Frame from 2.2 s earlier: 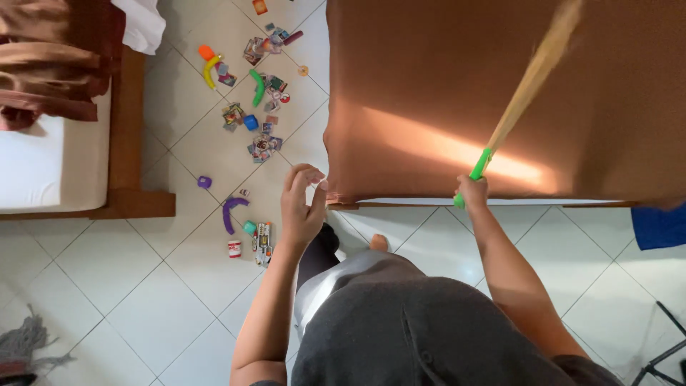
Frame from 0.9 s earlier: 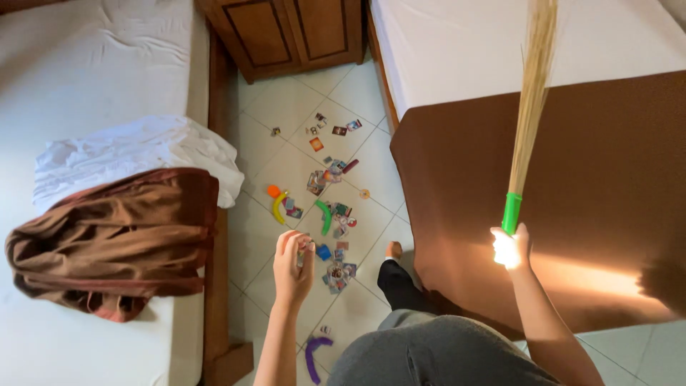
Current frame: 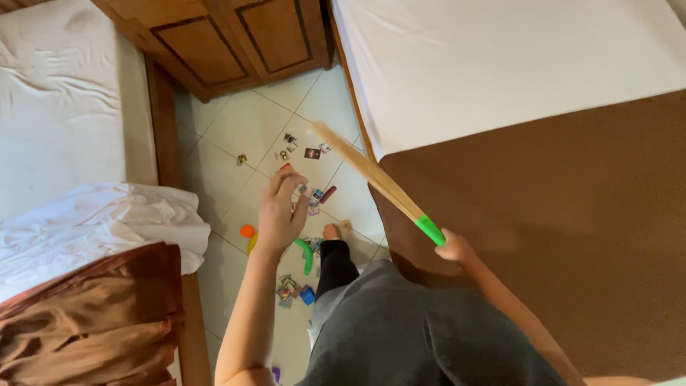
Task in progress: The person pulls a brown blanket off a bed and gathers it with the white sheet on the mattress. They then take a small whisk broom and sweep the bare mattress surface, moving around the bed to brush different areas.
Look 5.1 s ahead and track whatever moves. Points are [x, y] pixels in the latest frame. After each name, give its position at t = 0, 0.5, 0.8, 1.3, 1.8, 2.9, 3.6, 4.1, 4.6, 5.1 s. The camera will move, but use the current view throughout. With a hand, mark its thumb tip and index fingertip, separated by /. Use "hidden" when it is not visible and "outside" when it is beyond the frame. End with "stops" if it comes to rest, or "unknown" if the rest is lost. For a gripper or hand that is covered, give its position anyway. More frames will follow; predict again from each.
stick broom with green handle: [384, 184] [501, 142] [377, 133] [416, 103] [560, 80] [382, 76] [393, 23] [406, 18] stops
left hand: [308, 193]/[304, 182] [229, 110]/[226, 97] [199, 71]/[198, 59] outside outside outside outside [187, 34]/[181, 31] [116, 136]/[104, 134] [69, 251]/[61, 258]
right hand: [438, 247]/[440, 235] [449, 170]/[450, 174] [395, 182]/[400, 176] [396, 144]/[399, 151] [488, 77]/[487, 82] [414, 84]/[416, 84] [399, 37]/[410, 29] outside [142, 67]/[129, 55] [70, 188]/[53, 187]

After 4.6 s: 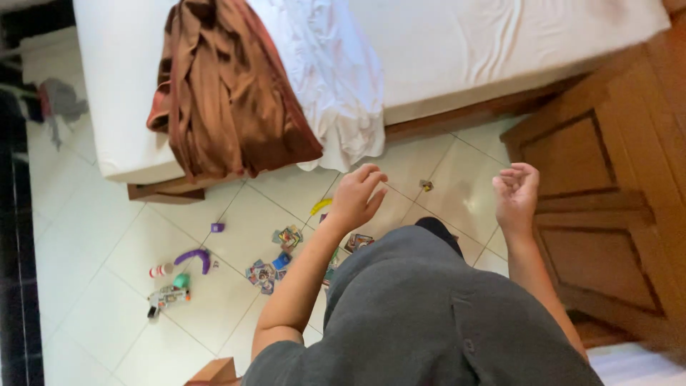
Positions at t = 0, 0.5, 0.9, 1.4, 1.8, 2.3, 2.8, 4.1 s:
bunched brown blanket with reddish trim: [230, 94] [230, 94] [230, 94] [230, 94] [237, 91] [217, 92] [207, 94] [276, 212]
left hand: [385, 194]/[387, 182] [261, 148]/[254, 142] [203, 55]/[194, 49] [176, 60]/[167, 60] [176, 71]/[170, 73] [202, 79]/[211, 86] [221, 70]/[210, 69] [361, 356]/[348, 358]
right hand: [499, 179]/[517, 165] [352, 97]/[353, 80] [272, 25]/[274, 6] outside [225, 8]/[230, 7] [226, 67]/[219, 63] [212, 31]/[203, 6] [267, 201]/[228, 196]

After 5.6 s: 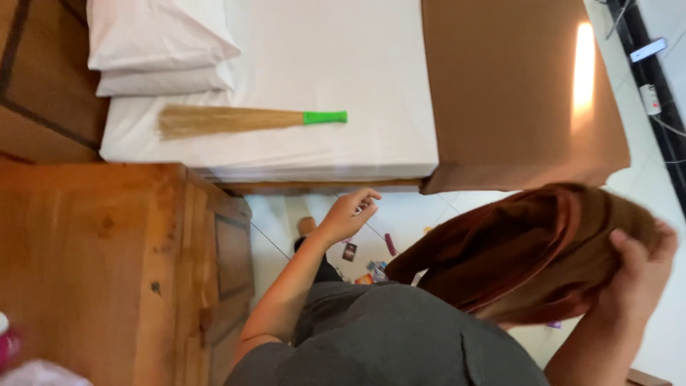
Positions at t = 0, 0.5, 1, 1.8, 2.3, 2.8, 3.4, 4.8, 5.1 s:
stick broom with green handle: [255, 119] [255, 119] [255, 119] [285, 120] [383, 53] [505, 171] outside outside outside
bunched brown blanket with reddish trim: [536, 255] [431, 111] [407, 107] stops
left hand: [376, 205]/[377, 195] [277, 114]/[279, 106] [240, 127]/[238, 125] [303, 73]/[301, 70] [362, 57]/[367, 56] [407, 160]/[412, 164] outside outside outside
right hand: [616, 239]/[649, 222] [465, 44]/[486, 30] [331, 104]/[332, 94] [357, 122]/[359, 120] [421, 136]/[431, 138] [410, 256]/[426, 269] outside outside outside

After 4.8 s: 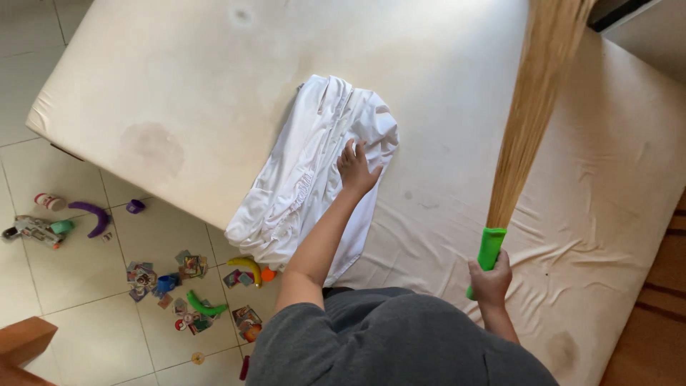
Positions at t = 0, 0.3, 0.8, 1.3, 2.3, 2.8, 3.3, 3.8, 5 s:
stick broom with green handle: [521, 145] [490, 115] [473, 109] [429, 114] [356, 273] outside outside outside [607, 315]
crumpled white sheet: [311, 177] [311, 177] [312, 176] [324, 175] [311, 271] outside outside outside hidden
left hand: [382, 166]/[363, 140] [385, 147]/[359, 117] [345, 136]/[343, 130] [325, 145]/[309, 140] [306, 327]/[292, 308] outside outside outside outside
right hand: [474, 258]/[489, 250] [472, 235]/[486, 224] [454, 219]/[464, 212] [431, 231]/[440, 222] [411, 329]/[415, 312] outside outside outside [546, 341]/[548, 336]

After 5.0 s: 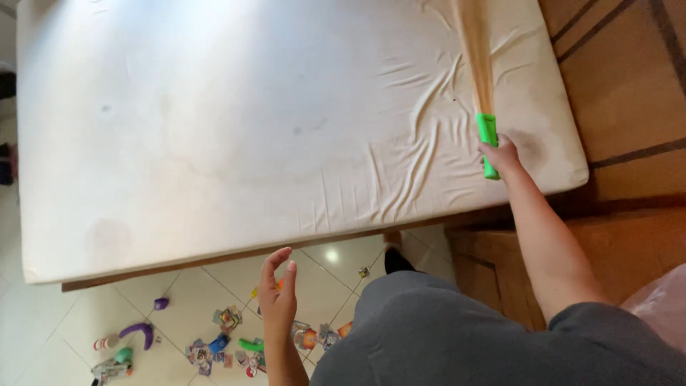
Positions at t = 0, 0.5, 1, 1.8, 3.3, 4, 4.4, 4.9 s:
stick broom with green handle: [480, 75] [343, 171] [363, 170] [348, 183] [387, 134] [320, 126] [408, 123] [446, 43]
left hand: [291, 263]/[287, 251] [327, 192]/[325, 185] [309, 197]/[312, 189] [256, 234]/[261, 226] [218, 230]/[223, 221] [200, 207]/[205, 198] [229, 180]/[233, 172] [303, 113]/[304, 106]
right hand: [480, 143]/[484, 139] [420, 211]/[417, 203] [400, 246]/[401, 239] [391, 266]/[395, 257] [401, 233]/[410, 227] [371, 217]/[379, 206] [386, 193]/[394, 191] [449, 137]/[457, 133]

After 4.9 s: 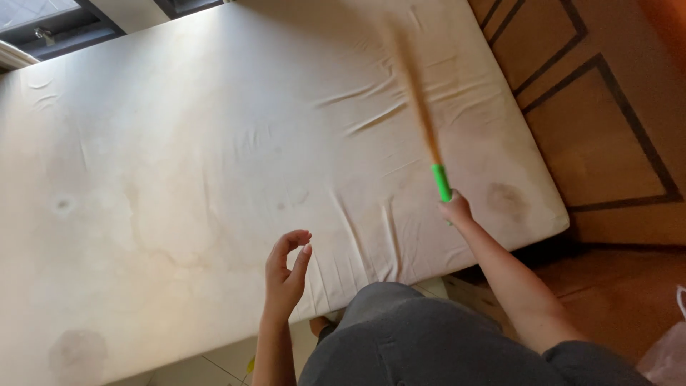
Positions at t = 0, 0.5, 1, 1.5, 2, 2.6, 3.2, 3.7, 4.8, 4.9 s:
stick broom with green handle: [422, 113] [312, 218] [358, 148] [436, 83] [427, 51] [293, 106] [294, 230] [408, 154] [358, 160] [433, 125]
left hand: [306, 246]/[305, 236] [304, 226]/[302, 218] [282, 196]/[281, 189] [285, 167]/[285, 160] [287, 145]/[285, 139] [284, 145]/[282, 138] [266, 159]/[263, 151] [280, 207]/[276, 198] [310, 268]/[305, 258] [299, 278]/[294, 268]
right hand: [438, 202]/[445, 196] [405, 234]/[398, 228] [387, 212]/[391, 211] [406, 150]/[409, 152] [413, 115]/[421, 115] [369, 150]/[368, 136] [378, 235]/[368, 225] [414, 232]/[419, 223] [425, 224]/[429, 214] [440, 208]/[444, 204]

